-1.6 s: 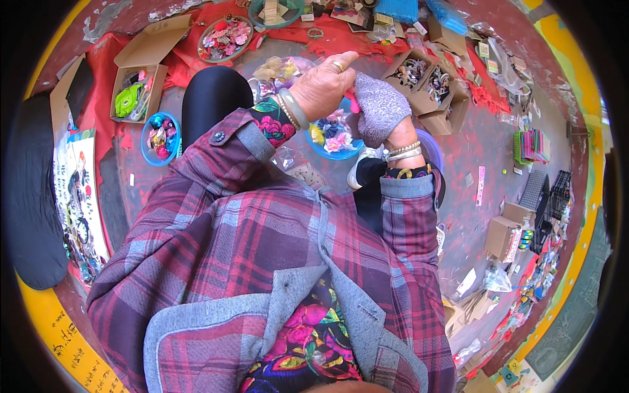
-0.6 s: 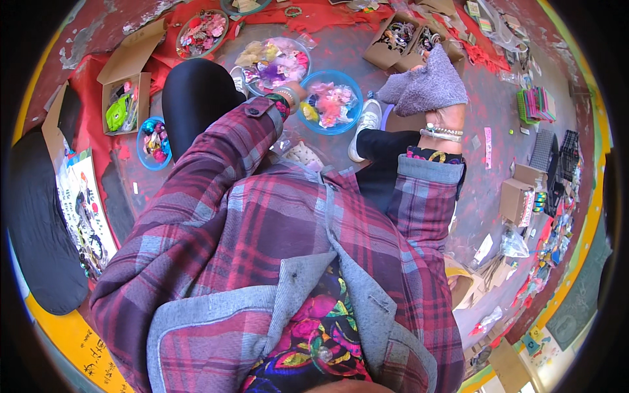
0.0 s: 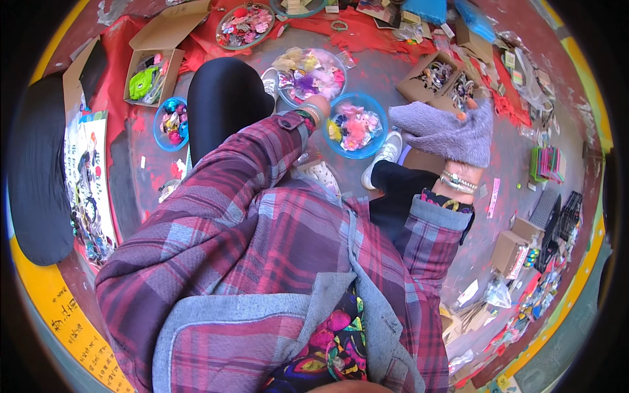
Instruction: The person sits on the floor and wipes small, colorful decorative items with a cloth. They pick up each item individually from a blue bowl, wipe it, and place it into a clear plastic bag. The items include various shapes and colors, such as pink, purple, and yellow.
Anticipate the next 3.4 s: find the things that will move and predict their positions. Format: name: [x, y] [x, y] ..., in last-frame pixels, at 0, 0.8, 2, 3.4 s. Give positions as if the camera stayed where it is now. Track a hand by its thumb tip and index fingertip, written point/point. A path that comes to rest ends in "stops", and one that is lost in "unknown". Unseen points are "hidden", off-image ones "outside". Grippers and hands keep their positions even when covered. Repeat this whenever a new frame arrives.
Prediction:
lavender fuzzy cloth: [450, 133] [443, 126] [440, 118] [434, 124]
purple feather hair clip: [306, 84] hidden [387, 66] [406, 68]
left hand: [324, 106]/[319, 106] [303, 91]/[300, 87] [362, 51]/[377, 52] [383, 57]/[386, 48]
right hand: [483, 115]/[470, 101] [466, 103]/[453, 93] [459, 98]/[445, 90] [404, 121]/[422, 101]

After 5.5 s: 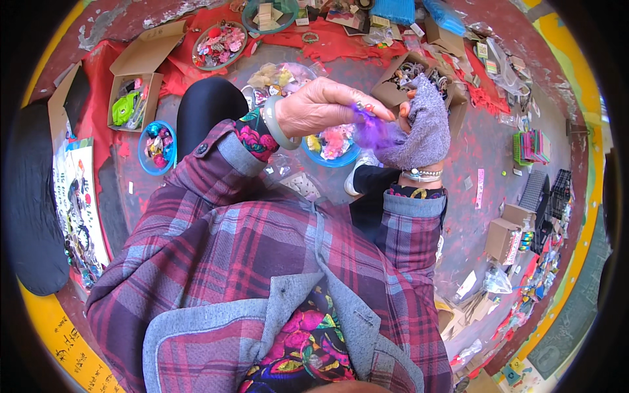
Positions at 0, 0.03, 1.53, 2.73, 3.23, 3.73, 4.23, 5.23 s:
lavender fuzzy cloth: [421, 128] [420, 129] [418, 129] [393, 137] [407, 137] [407, 136] [424, 139] [433, 137]
purple feather hair clip: [372, 130] [370, 131] [368, 120] [368, 94] [371, 85] [380, 91] [355, 87] [326, 127]
left hand: [361, 118]/[383, 120] [358, 119]/[381, 123] [350, 114]/[362, 105] [346, 95]/[364, 88] [334, 76]/[351, 64] [362, 108]/[378, 91] [344, 77]/[347, 75] [315, 121]/[312, 115]
right hand: [417, 99]/[410, 88] [417, 99]/[409, 90] [424, 102]/[412, 90] [357, 139]/[373, 92] [372, 132]/[386, 100] [379, 126]/[393, 104] [442, 102]/[428, 92] [463, 134]/[450, 119]

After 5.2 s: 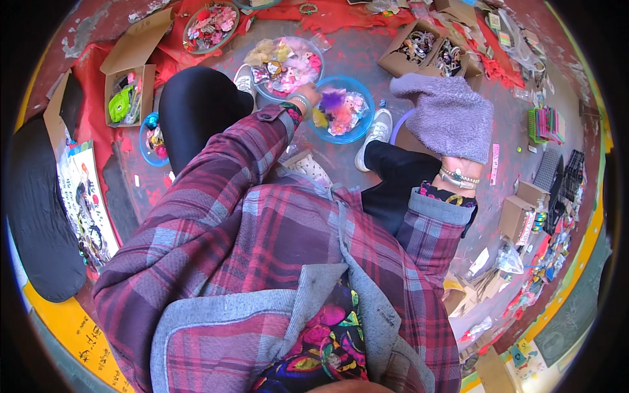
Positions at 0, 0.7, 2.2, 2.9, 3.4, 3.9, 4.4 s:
lavender fuzzy cloth: [450, 116] [467, 110] [436, 89] [412, 98] [425, 93] [430, 95] [397, 84]
cream fabric scrunchie: [267, 52] [267, 52] [291, 18] [365, 99] [385, 81] [388, 63] [382, 43]
left hand: [320, 95]/[316, 89] [275, 74]/[276, 76] [290, 23]/[299, 19] [378, 85]/[385, 112] [382, 56]/[394, 86] [371, 54]/[379, 60] [369, 54]/[380, 49]
right hand: [484, 115]/[468, 97] [504, 102]/[495, 80] [489, 97]/[466, 61] [375, 89]/[383, 57] [392, 77]/[400, 60] [427, 67]/[419, 59] [399, 52]/[388, 45]

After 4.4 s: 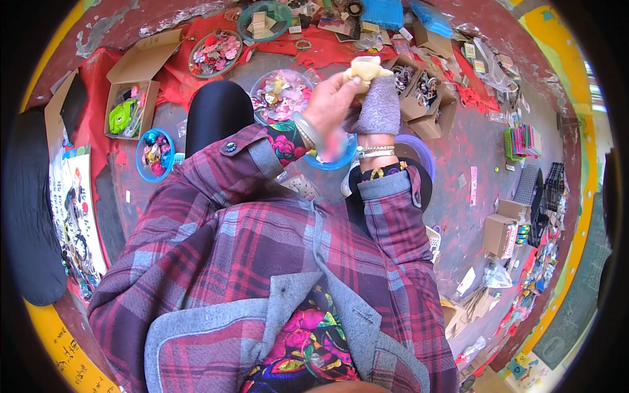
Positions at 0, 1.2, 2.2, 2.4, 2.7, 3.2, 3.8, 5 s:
lavender fuzzy cloth: [378, 106] [419, 131] [408, 129] [402, 126] [394, 123] [385, 117] [407, 109] [407, 113]
cream fabric scrunchie: [367, 72] [340, 129] [342, 146] stops
yellow hair accessory in clear packet: [278, 83] [278, 83] [278, 83] [278, 83] [278, 83] [301, 74] [356, 59] [379, 80]
left hand: [356, 81]/[365, 77] [332, 121]/[332, 122] [323, 128]/[323, 126] [295, 101]/[294, 99] [285, 89]/[273, 79] [268, 85]/[263, 77] [349, 63]/[355, 56] [349, 81]/[372, 78]
right hand: [380, 79]/[372, 74] [450, 109]/[434, 104] [435, 105]/[421, 103] [431, 102]/[417, 101] [423, 101]/[412, 99] [411, 90]/[401, 90] [437, 89]/[405, 79] [428, 81]/[398, 82]

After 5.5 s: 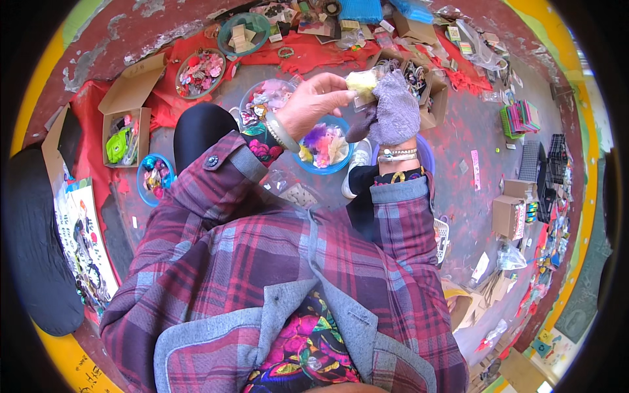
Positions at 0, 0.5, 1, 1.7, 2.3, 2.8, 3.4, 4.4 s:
lavender fuzzy cloth: [393, 108] [382, 111] [394, 106] [394, 110] [414, 127] [404, 120] [396, 124] [383, 119]
yellow hair accessory in clear packet: [363, 84] [348, 75] [338, 85] [346, 108] [311, 125] [317, 126] stops
left hand: [347, 96]/[348, 87] [331, 78]/[335, 76] [325, 79]/[331, 75] [335, 98]/[336, 97] [303, 120]/[305, 120] [311, 124]/[311, 122] [313, 147]/[314, 142] [274, 93]/[275, 89]
right hand: [374, 98]/[374, 78] [361, 100]/[361, 82] [369, 95]/[371, 78] [375, 87]/[383, 80] [431, 98]/[410, 100] [425, 91]/[407, 94] [410, 91]/[393, 95] [402, 90]/[382, 93]

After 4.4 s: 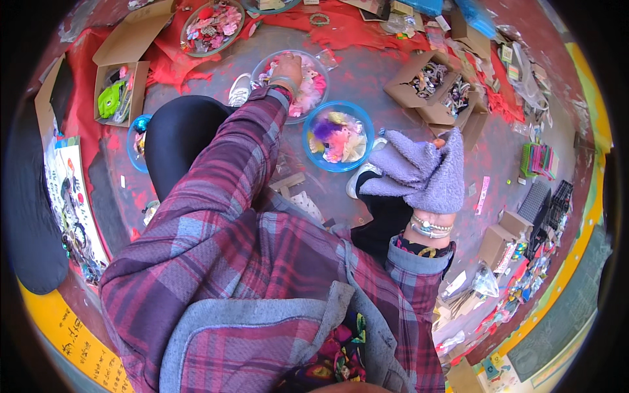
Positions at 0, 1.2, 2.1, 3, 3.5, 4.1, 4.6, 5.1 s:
lavender fuzzy cloth: [427, 172] [457, 189] [446, 178] [438, 164] [443, 173] [437, 181] [432, 182] [425, 179]
white and pale pink hair ornament: hidden [301, 52] [377, 114] [391, 122] [340, 115] [338, 120] stops
left hand: [296, 68]/[298, 62] [296, 57]/[292, 44] [370, 115]/[382, 109] [383, 127]/[399, 117] [335, 115]/[332, 109] [316, 136]/[316, 127] [314, 161]/[321, 153] [305, 100]/[304, 96]
right hand: [460, 146]/[438, 141] [499, 188]/[464, 180] [485, 150]/[439, 157] [427, 126]/[433, 116] [468, 149]/[457, 140] [459, 159]/[444, 143] [452, 160]/[438, 143] [447, 160]/[432, 139]

